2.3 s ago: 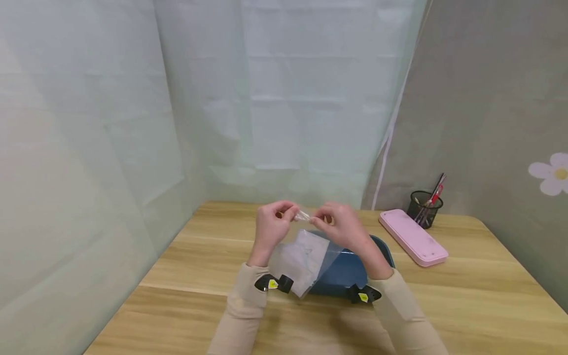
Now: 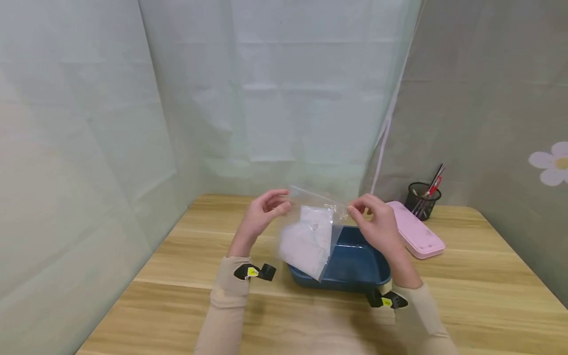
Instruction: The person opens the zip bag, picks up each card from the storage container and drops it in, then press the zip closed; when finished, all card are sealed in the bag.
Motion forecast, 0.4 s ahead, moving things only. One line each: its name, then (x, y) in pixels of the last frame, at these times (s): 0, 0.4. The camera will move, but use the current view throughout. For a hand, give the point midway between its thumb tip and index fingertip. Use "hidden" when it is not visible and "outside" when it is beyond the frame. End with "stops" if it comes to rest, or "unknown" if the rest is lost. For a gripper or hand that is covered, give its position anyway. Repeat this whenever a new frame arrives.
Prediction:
clear zip bag with white cards: (312, 235) (325, 224)
left hand: (281, 201) (297, 226)
right hand: (339, 209) (353, 203)

